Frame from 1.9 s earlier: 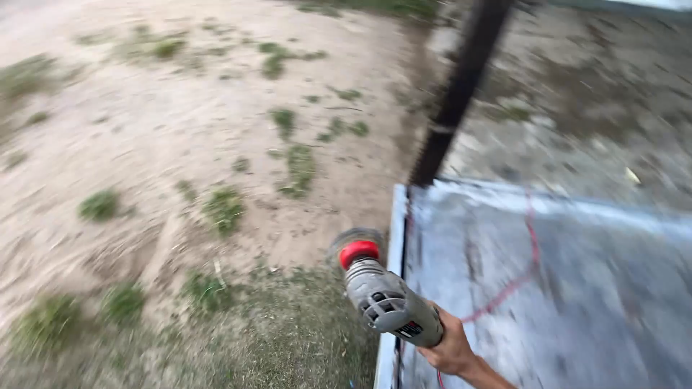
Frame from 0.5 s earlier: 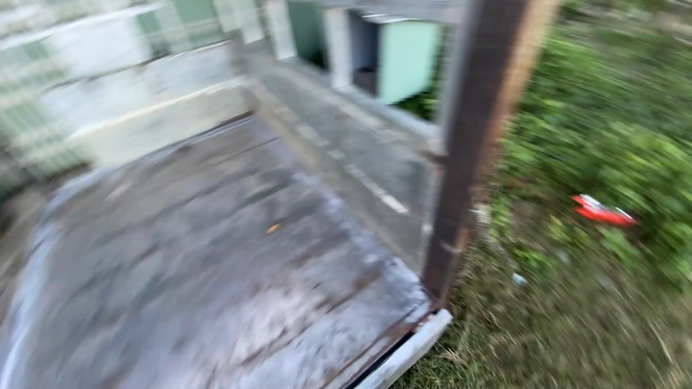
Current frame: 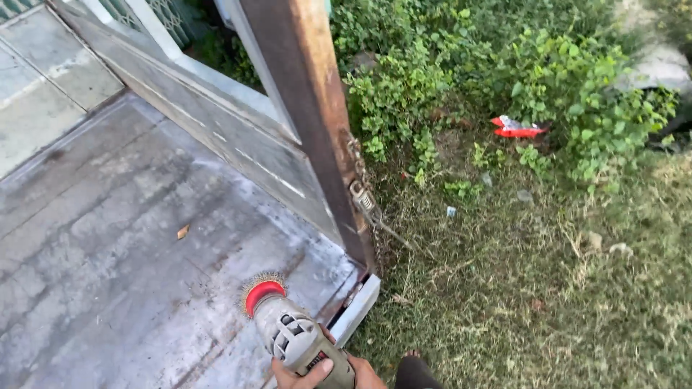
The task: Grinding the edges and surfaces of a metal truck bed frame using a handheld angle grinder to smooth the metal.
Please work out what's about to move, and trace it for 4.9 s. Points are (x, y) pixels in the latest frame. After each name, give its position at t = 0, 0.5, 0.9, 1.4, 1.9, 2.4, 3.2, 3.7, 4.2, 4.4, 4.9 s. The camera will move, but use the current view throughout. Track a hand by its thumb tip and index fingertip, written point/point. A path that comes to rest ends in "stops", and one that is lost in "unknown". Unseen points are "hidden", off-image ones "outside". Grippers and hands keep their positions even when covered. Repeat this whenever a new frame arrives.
gray angle grinder with red wire brush: (297, 340) (363, 155) outside outside hidden hidden (335, 55) (370, 70) outside (292, 60) outside
left hand: (341, 349)/(332, 329) (407, 183)/(381, 160) outside unknown
right hand: (323, 370)/(321, 352) (361, 245)/(360, 228) (352, 114)/(350, 83) outside outside outside (314, 184)/(315, 167) (343, 176)/(348, 164) (232, 56)/(252, 46) (276, 189)/(289, 194) (220, 34)/outside

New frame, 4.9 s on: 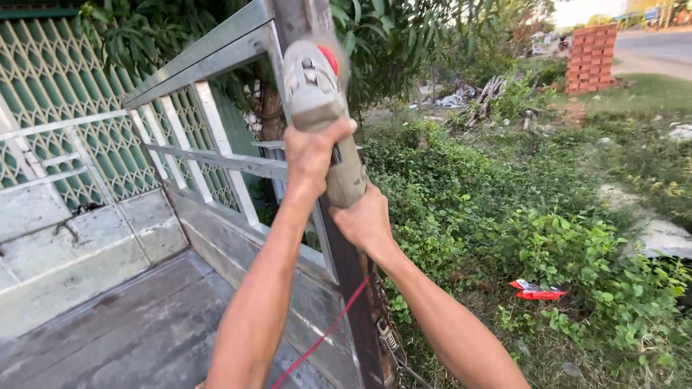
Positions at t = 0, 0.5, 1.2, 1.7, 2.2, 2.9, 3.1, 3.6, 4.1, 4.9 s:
gray angle grinder with red wire brush: (322, 121) (300, 117) (315, 83) (269, 36) (264, 46) (282, 106) (322, 154) (362, 314) (388, 307) (409, 278)
left hand: (368, 114)/(332, 110) (326, 98)/(290, 98) (340, 72)/(318, 64) (281, 21)/(278, 21) (273, 34)/(265, 30) (304, 110)/(285, 93) (349, 169)/(329, 138) (380, 325)/(363, 290) (406, 314)/(404, 302) (423, 273)/(421, 267)
right hand: (331, 209)/(345, 194) (327, 200)/(346, 175) (318, 172)/(340, 155) (299, 131)/(307, 132) (280, 133)/(303, 117) (284, 190)/(311, 172) (303, 232)/(318, 219) (320, 374)/(327, 372) (355, 369)/(358, 363) (392, 350)/(398, 341)

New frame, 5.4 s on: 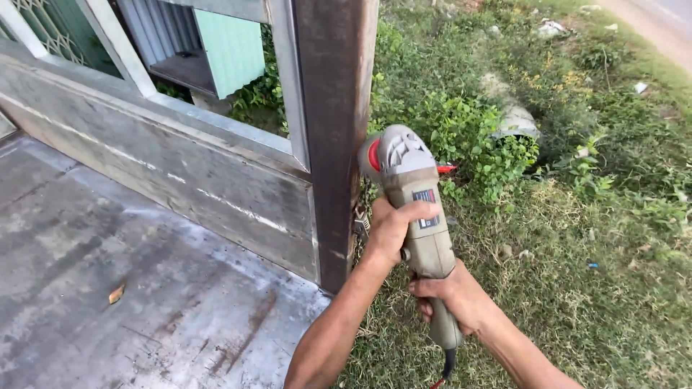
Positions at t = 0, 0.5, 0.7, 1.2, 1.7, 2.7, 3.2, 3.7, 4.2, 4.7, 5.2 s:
gray angle grinder with red wire brush: (417, 214) (413, 217) (413, 221) (401, 226) (367, 250) (373, 247) (353, 294) (416, 273) (401, 191) (399, 196) (423, 215)
left hand: (434, 212)/(431, 201) (428, 216)/(427, 200) (425, 220)/(426, 203) (415, 234)/(416, 216) (390, 273)/(376, 242) (400, 264)/(380, 235) (375, 299)/(364, 283) (457, 292)/(433, 265) (459, 196)/(409, 185) (452, 199)/(403, 190) (473, 219)/(428, 202)
right hand: (411, 293)/(415, 284) (401, 291)/(404, 279) (400, 292)/(404, 280) (400, 297)/(403, 287) (352, 320)/(354, 290) (360, 313)/(351, 299) (354, 361)/(348, 350) (396, 342)/(391, 328) (396, 260)/(395, 247) (398, 262)/(398, 251) (418, 284)/(418, 273)

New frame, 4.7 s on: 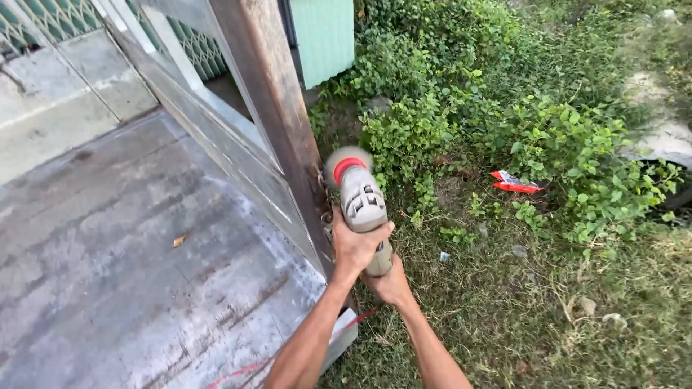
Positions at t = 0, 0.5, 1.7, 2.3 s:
gray angle grinder with red wire brush: (363, 211) (387, 236) (475, 320) (495, 323)
left hand: (399, 227)/(358, 205) (414, 255)/(381, 224) (341, 226)/(336, 227) (342, 222)/(336, 226)
right hand: (357, 279)/(364, 268) (375, 307)/(383, 296) (439, 369)/(448, 335) (453, 368)/(466, 336)

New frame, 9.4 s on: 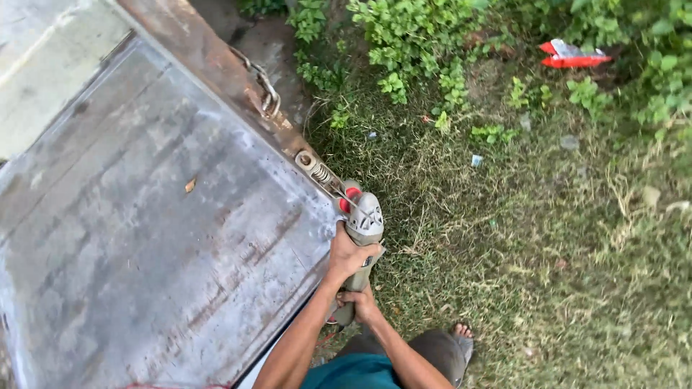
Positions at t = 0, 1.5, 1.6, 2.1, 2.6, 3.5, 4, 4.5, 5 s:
gray angle grinder with red wire brush: (360, 246) (340, 244) (343, 251) (326, 253) (308, 246) (300, 235) (332, 262) (357, 234) (372, 210)
left hand: (379, 248)/(354, 224) (360, 252)/(351, 237) (363, 258)/(353, 246) (342, 260)/(334, 235) (324, 265)/(308, 219) (313, 250)/(294, 211) (344, 271)/(334, 239) (370, 243)/(351, 210) (401, 212)/(367, 195)
right hand: (340, 297)/(343, 289) (306, 277)/(309, 272) (311, 279)/(313, 274) (290, 292)/(296, 290) (278, 300)/(280, 290) (282, 295)/(285, 283) (305, 308)/(312, 292) (334, 286)/(336, 277) (374, 264)/(375, 254)

